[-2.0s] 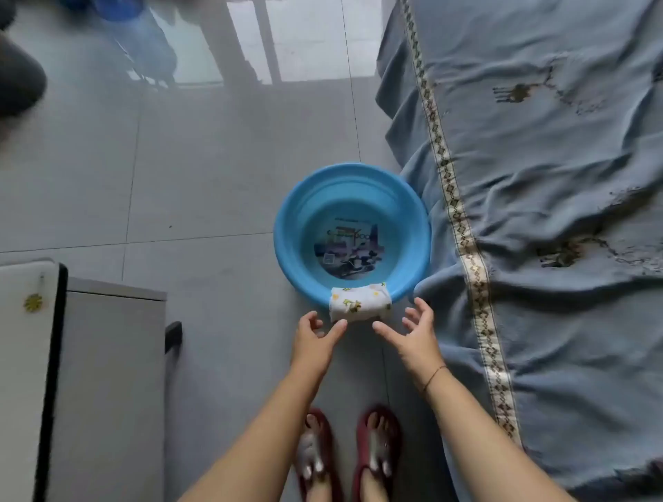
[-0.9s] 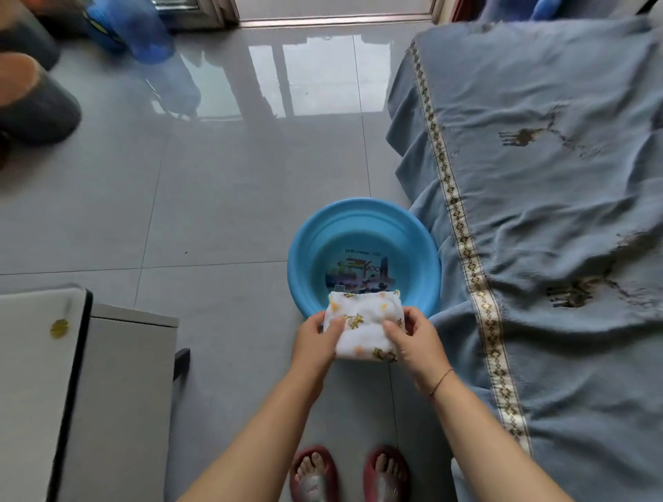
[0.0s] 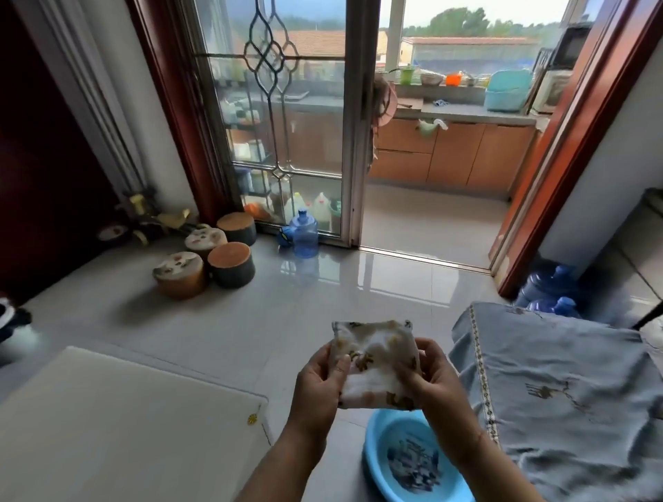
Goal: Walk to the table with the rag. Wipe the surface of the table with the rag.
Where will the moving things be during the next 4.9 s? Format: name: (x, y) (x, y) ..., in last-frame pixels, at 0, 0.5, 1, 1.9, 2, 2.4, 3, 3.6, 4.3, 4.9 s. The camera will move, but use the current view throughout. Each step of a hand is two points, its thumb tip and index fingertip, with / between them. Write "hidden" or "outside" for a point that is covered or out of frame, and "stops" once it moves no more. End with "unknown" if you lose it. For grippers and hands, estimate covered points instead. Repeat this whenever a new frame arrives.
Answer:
white patterned rag: (374, 364) outside hidden hidden hidden hidden hidden hidden hidden hidden
left hand: (350, 357)/(355, 342) outside unknown
right hand: (396, 367)/(396, 351) outside unknown

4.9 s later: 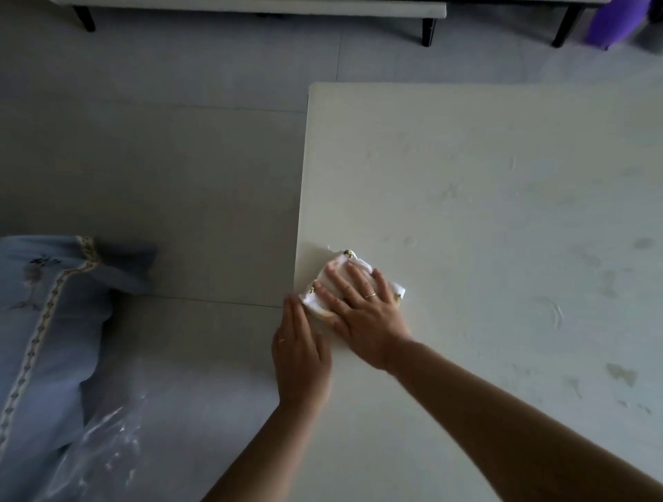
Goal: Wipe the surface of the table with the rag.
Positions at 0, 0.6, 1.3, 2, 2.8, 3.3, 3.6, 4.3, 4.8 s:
white patterned rag: (351, 292) (359, 231) (391, 169) (349, 130) (405, 101) (455, 123) (421, 143) (412, 193) (435, 224)
left hand: (318, 331)/(294, 302) (329, 291)/(298, 272) (332, 230)/(305, 209) (351, 192)/(327, 168) (351, 194)/(327, 168) (352, 192)/(327, 168) (351, 192)/(325, 168) (377, 245)/(353, 218) (377, 242)/(352, 217)
right hand: (327, 314)/(319, 282) (333, 243)/(334, 213) (363, 173)/(368, 147) (331, 140)/(324, 118) (384, 99)/(390, 81) (432, 121)/(438, 100) (401, 152)/(399, 128) (385, 195)/(393, 170) (409, 222)/(420, 194)

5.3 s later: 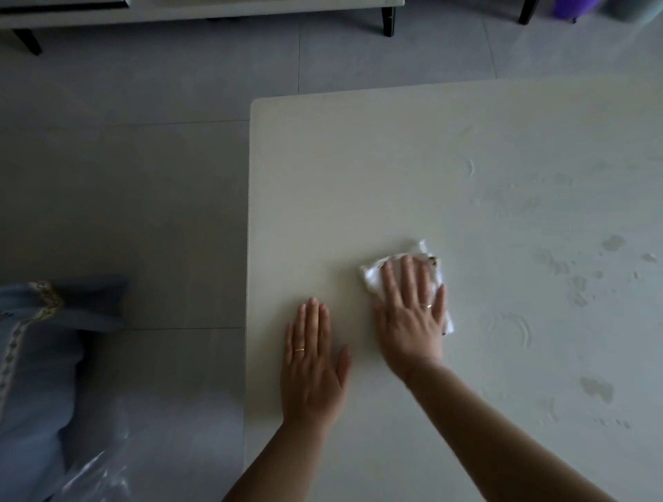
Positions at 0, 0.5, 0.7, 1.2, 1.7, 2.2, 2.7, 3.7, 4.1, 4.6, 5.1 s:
white patterned rag: (408, 294) (402, 344) (434, 356) (446, 424) (444, 501) outside outside (594, 481) (537, 465) (524, 414) (514, 353)
left hand: (343, 343)/(320, 308) (339, 346)/(317, 307) (344, 348)/(319, 310) (347, 455)/(323, 407) (348, 456)/(324, 406) (349, 480)/(323, 423) (357, 498)/(326, 444) (452, 470)/(420, 416) (453, 470)/(421, 416) (460, 468)/(422, 416) (450, 349)/(422, 309)
right hand: (380, 300)/(390, 262) (376, 355)/(382, 314) (416, 370)/(413, 330) (424, 442)/(423, 395) outside/(419, 479) outside/(478, 454) outside/(552, 474) (562, 489)/(554, 430) (515, 489)/(496, 435) (505, 438)/(483, 392) (492, 368)/(481, 326)

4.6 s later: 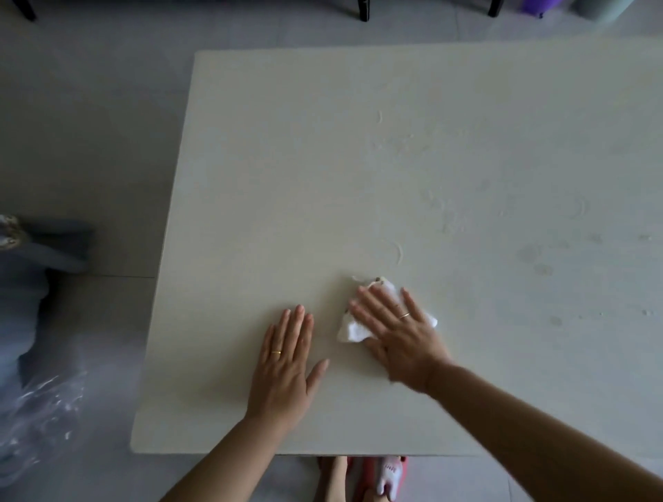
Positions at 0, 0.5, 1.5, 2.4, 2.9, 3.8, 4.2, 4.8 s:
white patterned rag: (386, 317) (386, 268) (393, 202) (370, 156) (365, 130) (344, 88) (369, 69) (452, 66)
left hand: (324, 354)/(306, 320) (330, 260)/(315, 231) (327, 249)/(313, 218) (332, 175)/(317, 152) (336, 153)/(321, 139) (337, 158)/(319, 135) stops
right hand: (367, 334)/(358, 300) (366, 280)/(364, 248) (374, 212)/(375, 185) (349, 169)/(345, 142) (345, 143)/(341, 117) (324, 97)/(325, 70) (347, 67)/(355, 44) (433, 61)/(443, 40)

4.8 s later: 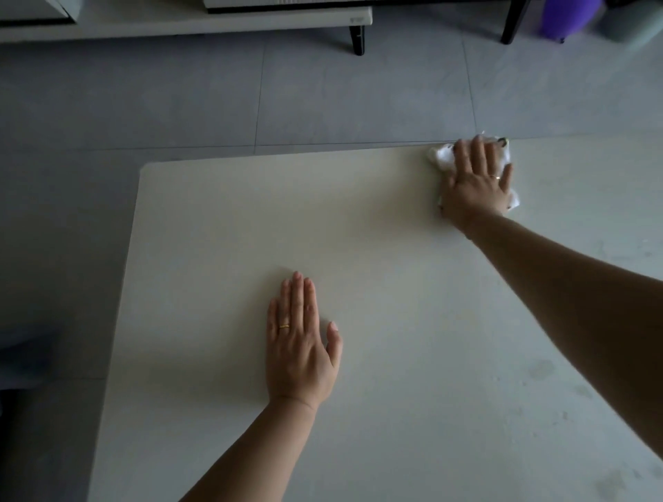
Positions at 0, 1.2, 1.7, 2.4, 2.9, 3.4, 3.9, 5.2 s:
white patterned rag: (477, 175) (557, 289) (584, 347) (492, 400) (501, 469) outside outside outside
left hand: (329, 323)/(304, 285) (414, 374)/(384, 328) (410, 375)/(385, 329) (438, 458)/(410, 401) (432, 474)/(404, 417) (433, 475)/(406, 416) outside outside
right hand: (451, 170)/(464, 138) (532, 293)/(544, 251) (559, 362)/(563, 310) (455, 406)/(461, 359) (463, 476)/(471, 423) outside/(476, 479) outside outside

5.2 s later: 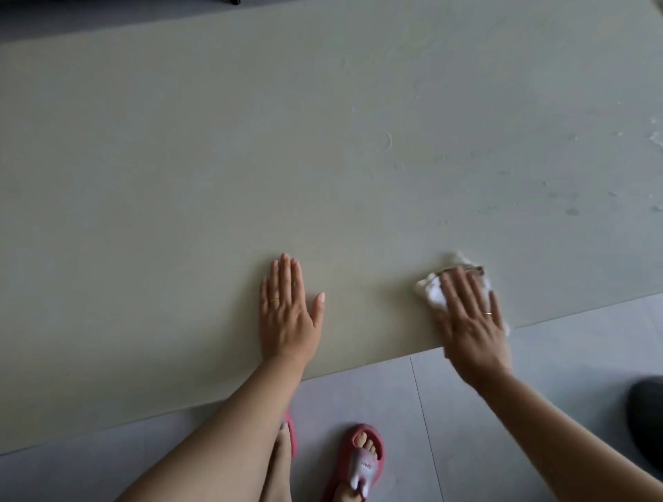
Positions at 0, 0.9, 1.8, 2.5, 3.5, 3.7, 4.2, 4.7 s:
white patterned rag: (463, 300) (374, 284) (387, 216) (369, 174) (363, 124) (400, 102) (396, 86) (383, 72)
left hand: (318, 293)/(291, 265) (317, 291)/(293, 263) (316, 226)/(295, 201) (316, 225)/(295, 202) (325, 153)/(305, 136) (325, 153)/(304, 133) (325, 155)/(303, 133) (321, 147)/(295, 124)
right hand: (439, 309)/(446, 273) (351, 302)/(350, 267) (363, 222)/(375, 190) (357, 191)/(349, 163) (352, 138)/(343, 117) (380, 104)/(388, 79) (377, 88)/(386, 64) (365, 73)/(369, 53)

